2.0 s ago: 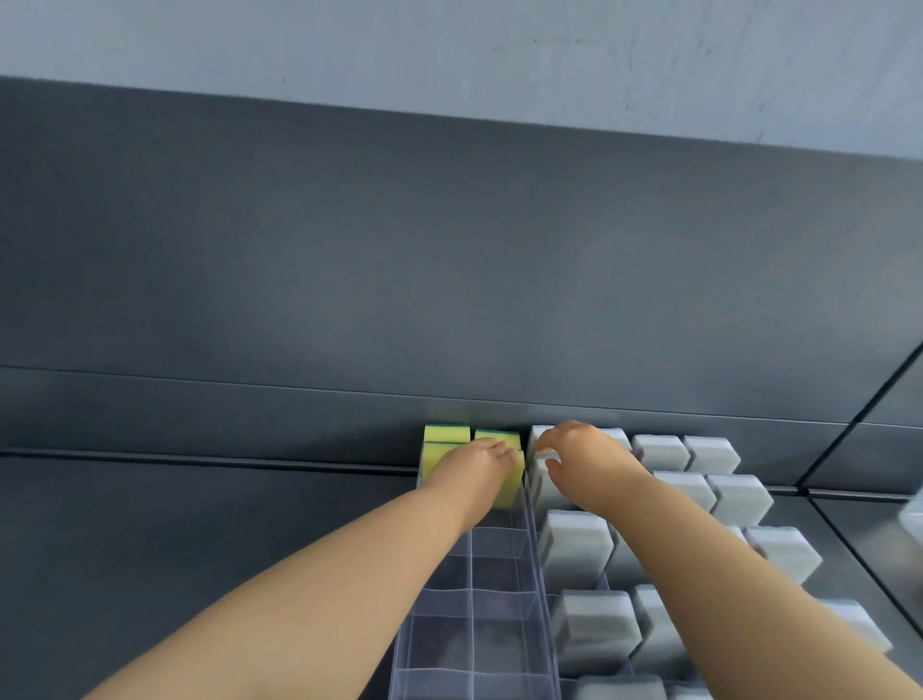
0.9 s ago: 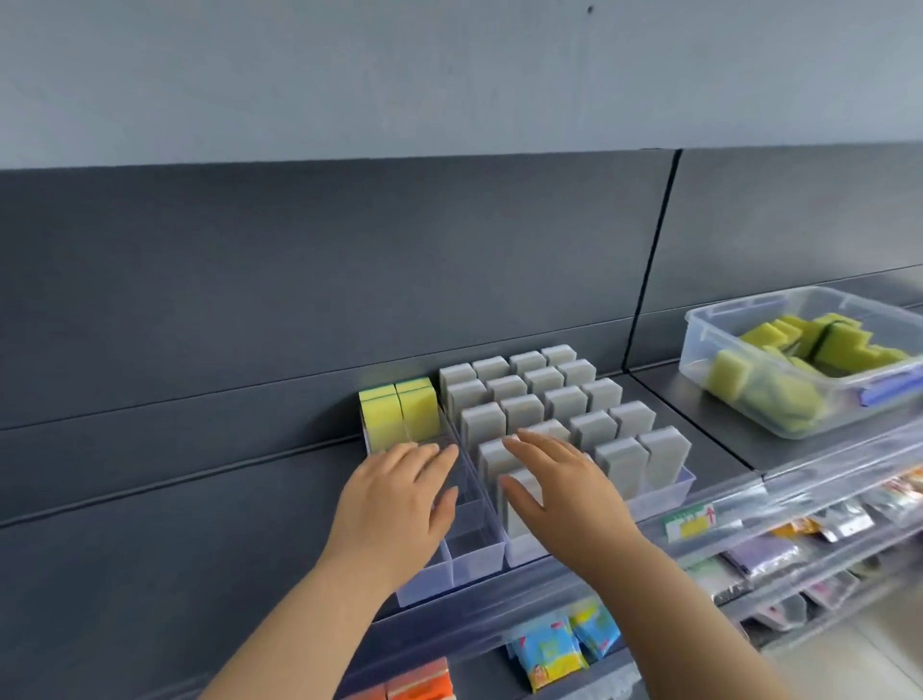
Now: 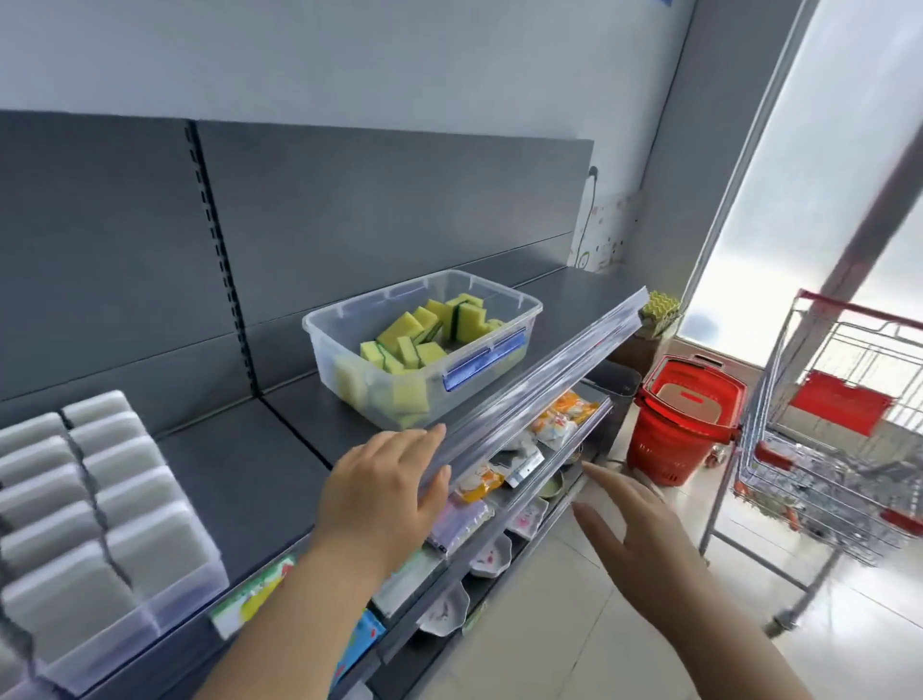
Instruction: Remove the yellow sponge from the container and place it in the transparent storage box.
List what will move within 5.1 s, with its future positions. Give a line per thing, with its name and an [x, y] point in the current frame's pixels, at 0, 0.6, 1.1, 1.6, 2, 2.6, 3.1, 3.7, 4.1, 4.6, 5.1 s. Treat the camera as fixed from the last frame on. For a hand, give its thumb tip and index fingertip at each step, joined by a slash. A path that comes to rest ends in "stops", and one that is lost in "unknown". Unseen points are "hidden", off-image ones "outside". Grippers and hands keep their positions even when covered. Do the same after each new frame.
yellow sponge with green pad: [470, 322] [470, 322] [470, 322] [481, 288] [495, 290] [477, 295] [472, 294] [408, 316] [241, 475] outside outside
yellow sponge with green pad: hidden [454, 314] [454, 314] [454, 314] [460, 315] [429, 297] [443, 292] [362, 355] [151, 657] outside outside
left hand: [445, 469]/[439, 440] [439, 312]/[433, 301] [419, 298]/[404, 297] [443, 288]/[437, 277] [461, 306]/[456, 299] [428, 302]/[426, 278] [452, 292]/[436, 278] [383, 361]/[344, 311] [195, 670]/[94, 650] outside outside
right hand: [573, 502]/[575, 457] [534, 323]/[532, 303] [470, 293]/[466, 287] [489, 278]/[486, 271] [501, 283]/[498, 277] [478, 287]/[462, 275] [470, 290]/[457, 274] [405, 327]/[385, 286] [259, 483]/[221, 436] outside outside

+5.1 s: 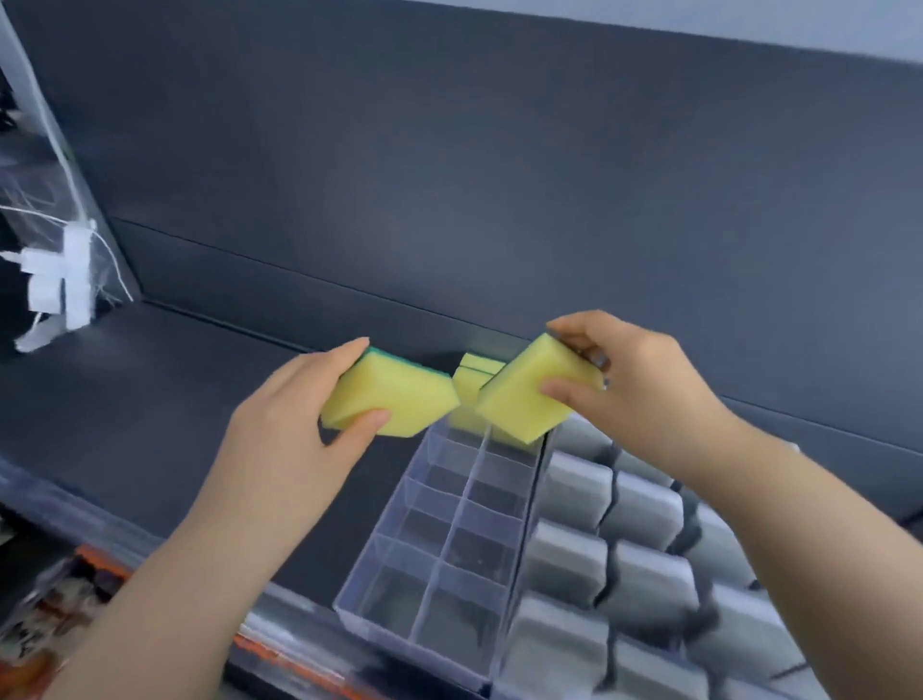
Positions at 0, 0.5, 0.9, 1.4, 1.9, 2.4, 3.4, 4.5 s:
yellow sponge with green pad: [537, 388] [456, 376] [447, 381] [435, 382] [439, 403] [435, 416] [435, 416] hidden
yellow sponge with green pad: [389, 393] [382, 343] [373, 340] [364, 343] [370, 359] [448, 385] [450, 422] hidden
left hand: [379, 423]/[370, 347] [365, 357]/[376, 303] [360, 350]/[370, 298] [348, 354]/[357, 300] [356, 367]/[367, 315] [446, 384]/[458, 346] [456, 389]/[455, 396] unknown
right hand: [542, 383]/[540, 323] [488, 377]/[487, 343] [489, 385]/[477, 359] [471, 383]/[458, 357] [469, 407]/[468, 383] [503, 392]/[495, 369] [489, 411]/[486, 372] unknown

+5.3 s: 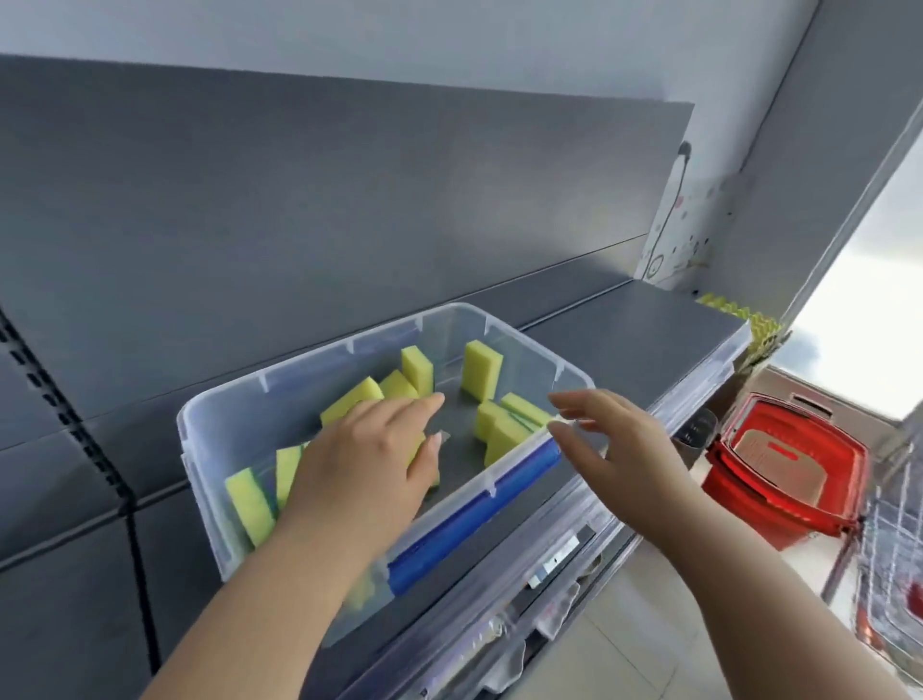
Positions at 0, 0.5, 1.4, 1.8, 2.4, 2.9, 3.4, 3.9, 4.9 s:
yellow sponge with green pad: [417, 369] [417, 369] [465, 349] [494, 360] [473, 364] [467, 370] [412, 466] hidden hidden
yellow sponge with green pad: [352, 401] [352, 401] [369, 403] [370, 413] [396, 393] [416, 414] [332, 564] hidden hidden
left hand: [428, 438]/[431, 407] [394, 380]/[380, 351] [368, 391]/[379, 371] [372, 397]/[382, 386] [434, 386]/[413, 351] [464, 396]/[435, 374] [388, 583]/[367, 515] unknown
right hand: [549, 425]/[541, 398] [454, 331]/[439, 318] [471, 338]/[456, 308] [499, 353]/[487, 316] [483, 359]/[466, 318] [473, 377]/[473, 341] [444, 485]/[424, 436] unknown

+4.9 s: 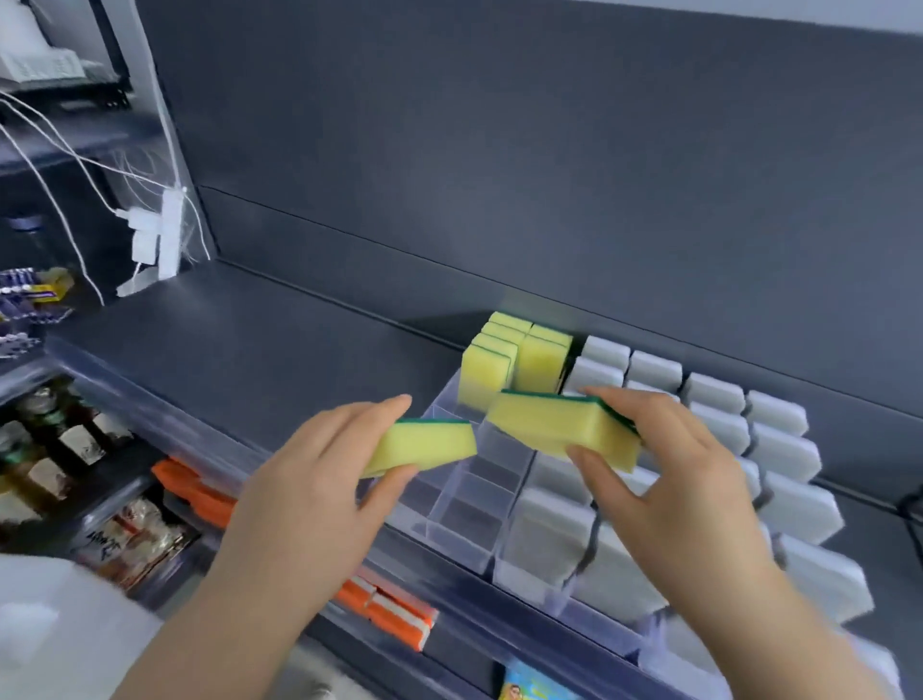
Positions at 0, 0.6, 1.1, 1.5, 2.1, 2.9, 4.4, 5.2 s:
yellow sponge with green pad: [562, 426] [522, 350] [536, 318] [536, 343] [528, 368] hidden [538, 360] [538, 360]
yellow sponge with green pad: [420, 446] [410, 352] [421, 316] [430, 308] [437, 319] [532, 348] [533, 392] [527, 389]
left hand: [409, 472]/[404, 403] [389, 359]/[411, 320] [400, 323]/[419, 288] [408, 314]/[425, 281] [418, 326]/[434, 293] [532, 333]/[563, 300] [473, 418]/[518, 388] [461, 340]/[489, 332]
right hand: [578, 452]/[584, 394] [526, 373]/[558, 331] [549, 313]/[558, 282] [557, 335]/[555, 314] [545, 358]/[546, 342] [597, 351]/[594, 334] [536, 381]/[538, 341] [526, 354]/[555, 321]

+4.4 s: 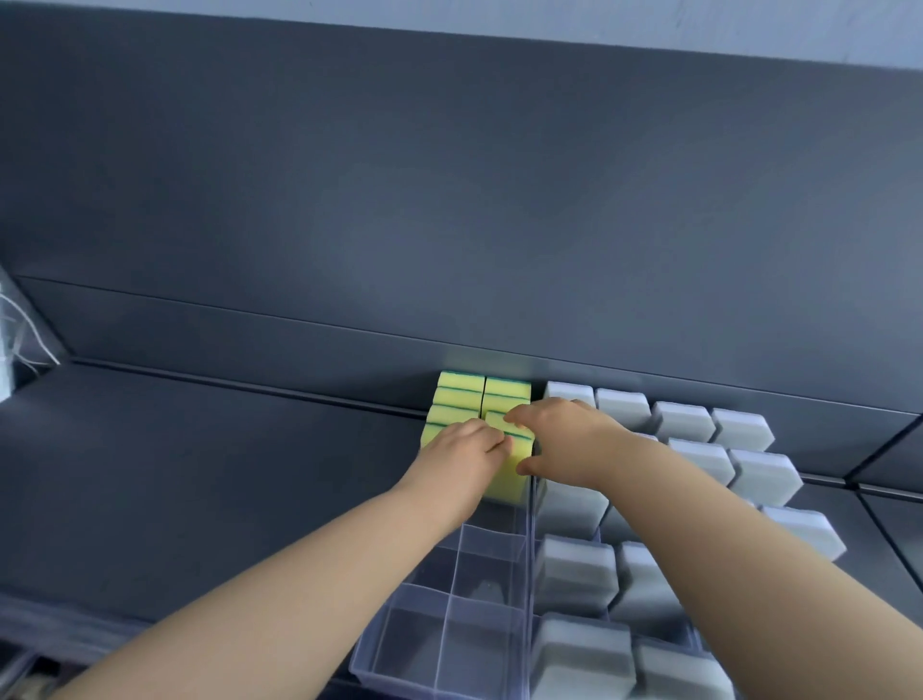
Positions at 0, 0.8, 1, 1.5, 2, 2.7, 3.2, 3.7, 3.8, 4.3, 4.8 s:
left hand: [450, 512]/[491, 463] [438, 478]/[465, 446] [456, 616]/[503, 557] outside unknown
right hand: [513, 457]/[502, 406] [521, 477]/[540, 420] [548, 621]/[575, 560] outside unknown

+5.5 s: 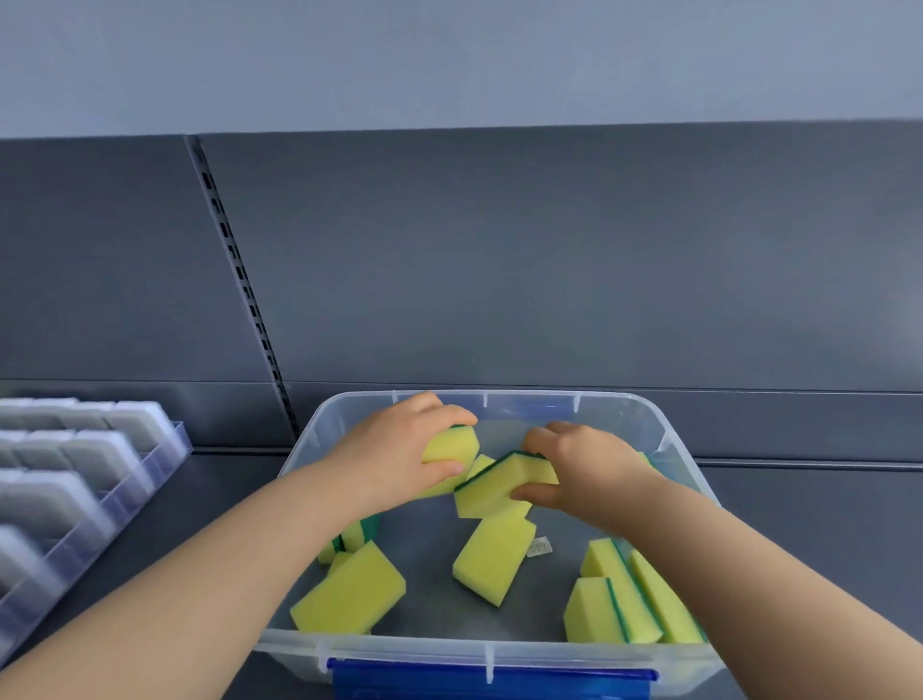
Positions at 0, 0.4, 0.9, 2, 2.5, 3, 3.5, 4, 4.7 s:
yellow sponge with green pad: [503, 485] [575, 468] [418, 594] outside outside outside outside outside outside
yellow sponge with green pad: [448, 456] [487, 431] [243, 602] outside outside outside outside outside outside
left hand: [466, 459]/[480, 412] [477, 462]/[498, 403] [238, 629]/[226, 549] outside outside outside outside outside outside
right hand: [508, 483]/[524, 444] [566, 463]/[582, 435] [432, 601]/[444, 526] outside outside outside outside outside outside

